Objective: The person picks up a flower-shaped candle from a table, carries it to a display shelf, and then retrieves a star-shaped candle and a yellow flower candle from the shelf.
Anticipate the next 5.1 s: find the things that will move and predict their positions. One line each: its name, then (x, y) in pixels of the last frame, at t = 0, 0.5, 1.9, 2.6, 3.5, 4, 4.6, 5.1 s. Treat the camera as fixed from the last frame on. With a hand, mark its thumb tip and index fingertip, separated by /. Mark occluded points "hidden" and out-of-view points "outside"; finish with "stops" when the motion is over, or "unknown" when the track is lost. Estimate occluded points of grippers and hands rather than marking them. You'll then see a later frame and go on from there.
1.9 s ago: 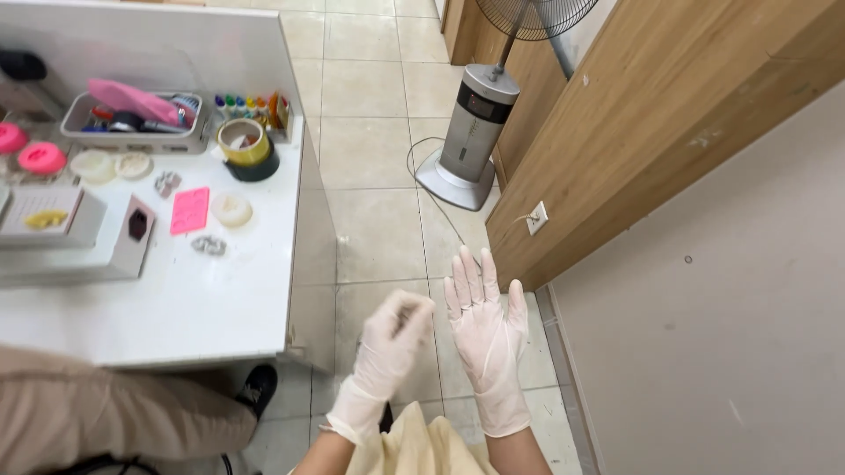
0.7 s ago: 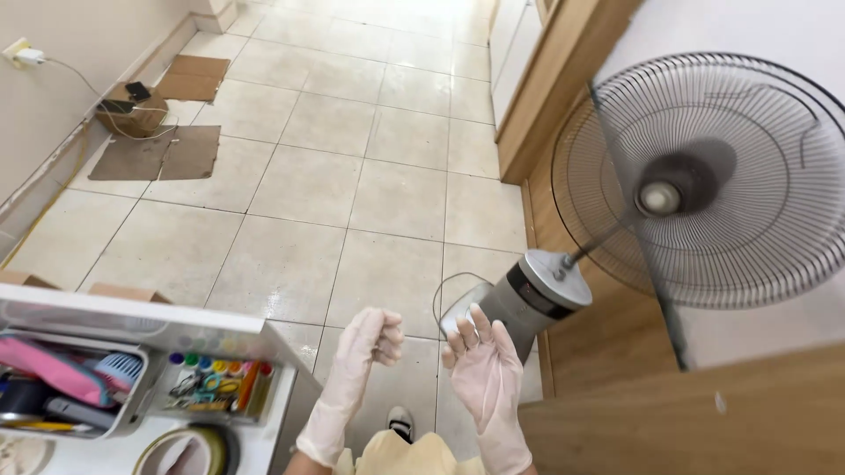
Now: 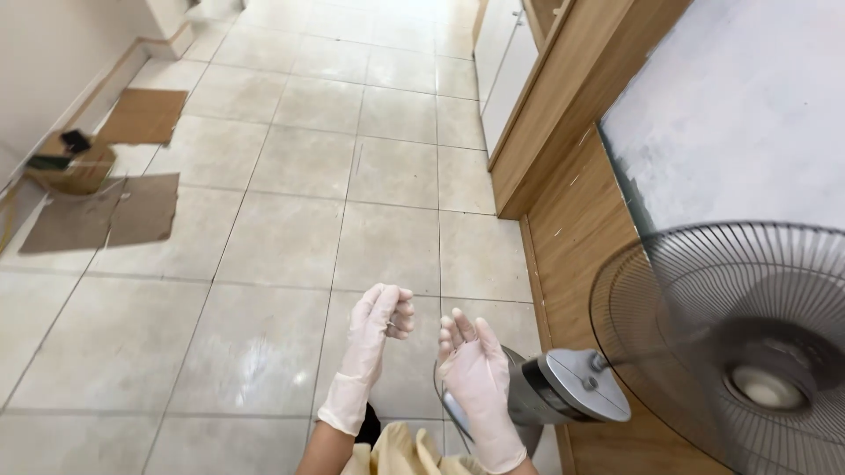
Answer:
white flower-shaped candle: hidden hidden (527, 23) (527, 23) (527, 23) (527, 23) outside outside
left hand: (391, 292)/(407, 300) (356, 142)/(366, 154) outside outside (502, 10)/(509, 1) (523, 25)/(542, 20) outside outside
right hand: (480, 325)/(458, 317) (439, 175)/(435, 161) (449, 8)/(446, 3) (473, 12)/(471, 10) (526, 20)/(523, 20) outside/(522, 2) outside outside

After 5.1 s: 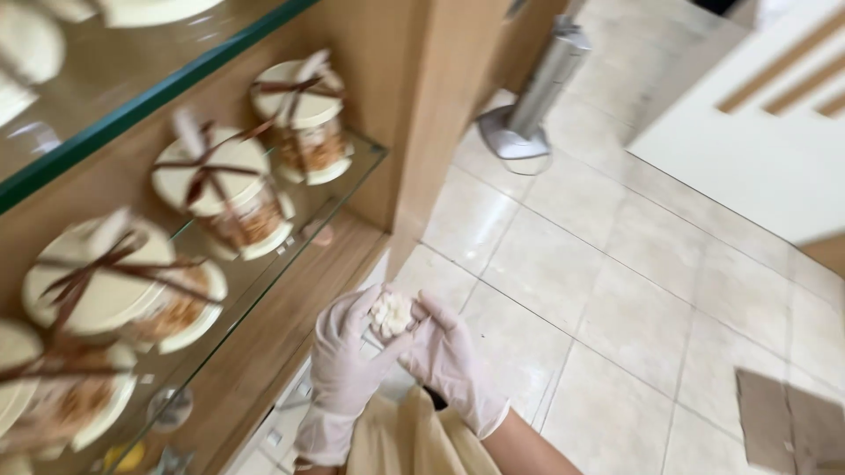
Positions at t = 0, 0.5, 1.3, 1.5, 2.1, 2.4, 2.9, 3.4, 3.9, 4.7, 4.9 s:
white flower-shaped candle: (391, 313) (565, 318) (737, 313) (768, 285) (823, 158) (839, 129) outside outside outside outside outside
left hand: (408, 334)/(374, 285) (487, 275)/(487, 240) (771, 305)/(668, 198) (748, 248)/(676, 172) (818, 63)/(788, 33) (783, 47)/(774, 23) (819, 22)/(814, 17) outside outside outside outside
right hand: (427, 290)/(386, 287) (616, 322)/(571, 295) (813, 326)/(754, 287) (842, 298)/(790, 261) outside outside outside outside outside outside outside

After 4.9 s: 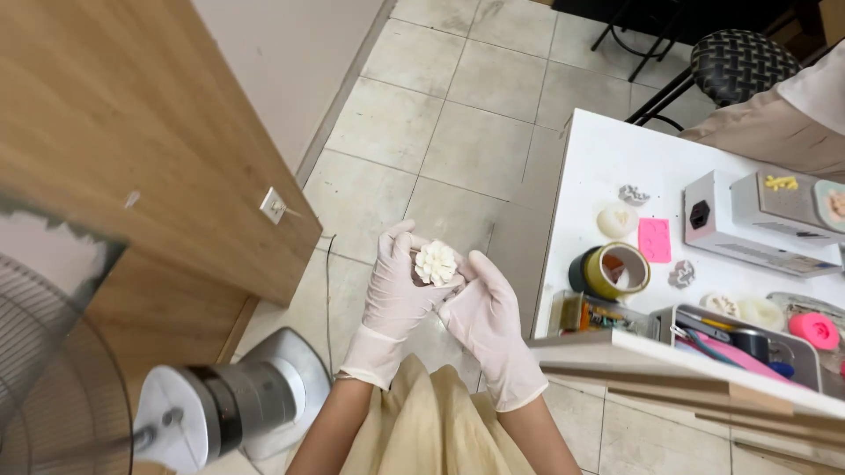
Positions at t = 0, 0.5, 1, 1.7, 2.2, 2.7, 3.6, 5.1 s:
white flower-shaped candle: (436, 263) (446, 129) (436, 41) outside outside outside outside outside
left hand: (458, 281)/(424, 244) (460, 125)/(434, 96) (440, 24)/(430, 7) outside outside outside outside outside
right hand: (480, 258)/(436, 248) (470, 97)/(445, 92) outside/(441, 0) outside outside outside outside outside

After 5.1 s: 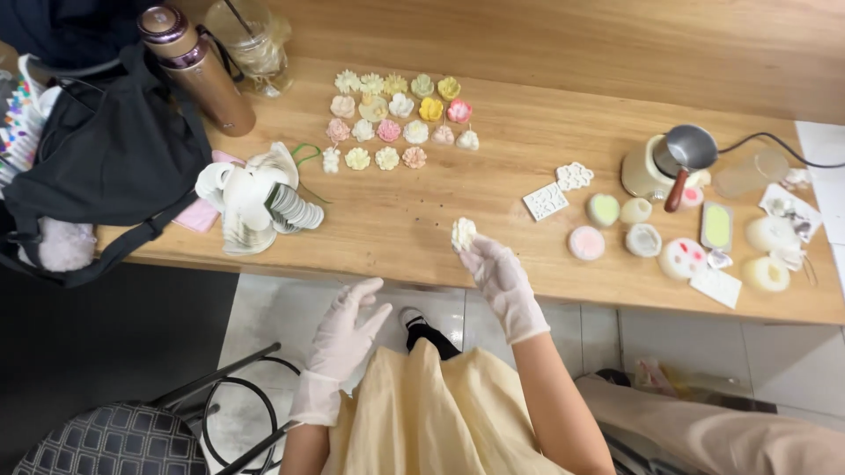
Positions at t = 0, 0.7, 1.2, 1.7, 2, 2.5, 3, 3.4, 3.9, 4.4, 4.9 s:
white flower-shaped candle: (463, 235) (473, 201) (458, 201) (478, 214) (478, 214) (478, 214) hidden hidden hidden hidden hidden
left hand: (387, 313)/(377, 284) (426, 285)/(414, 260) (431, 285)/(416, 266) (435, 298)/(425, 288) (464, 324)/(447, 327) (408, 385)/(402, 384) outside outside outside outside outside
right hand: (478, 243)/(466, 238) (487, 194)/(483, 192) (471, 194)/(468, 191) (500, 210)/(494, 215) (436, 268)/(409, 275) (331, 289)/(269, 296) outside outside outside outside outside

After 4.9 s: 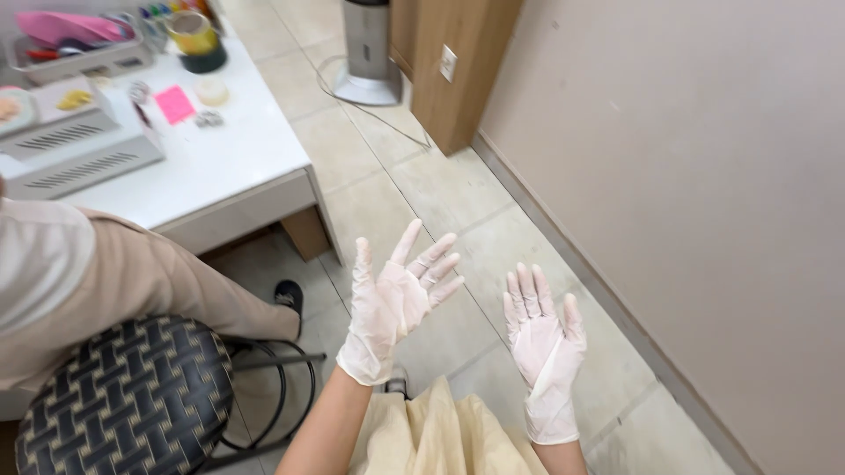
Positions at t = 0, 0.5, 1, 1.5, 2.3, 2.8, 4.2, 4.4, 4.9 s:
left hand: (356, 240)/(419, 221) (320, 192)/(370, 173) (356, 145)/(378, 125) (276, 59)/(284, 47) (155, 2)/outside outside outside outside outside
right hand: (572, 298)/(537, 271) (531, 195)/(495, 180) (498, 122)/(468, 129) (351, 139)/(355, 151) (252, 12)/(244, 32) outside outside outside outside

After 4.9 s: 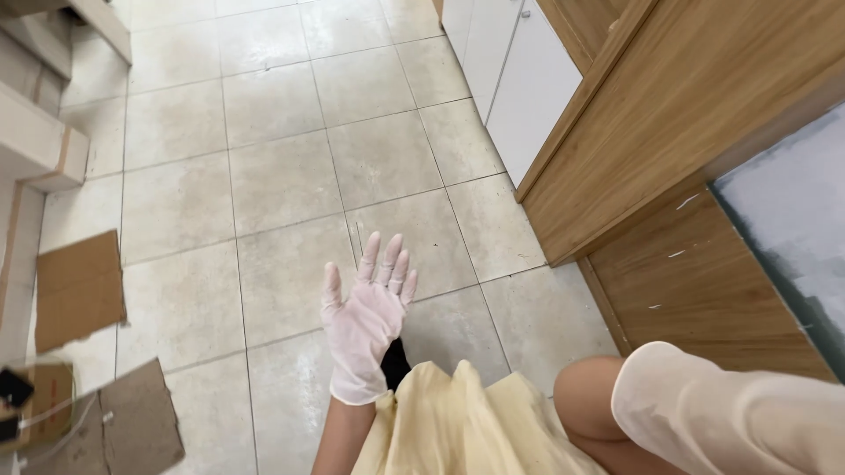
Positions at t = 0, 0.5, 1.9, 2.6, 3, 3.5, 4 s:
peach leaf-shaped candle: hidden (642, 37) (642, 37) (642, 37) (642, 37) (650, 45) outside
left hand: (330, 265)/(376, 237) (297, 72)/(345, 66) outside outside outside outside outside
right hand: (606, 219)/(581, 276) outside/(464, 9) outside outside (621, 66)/(626, 82) (656, 71)/(652, 69) (613, 3)/(635, 19)

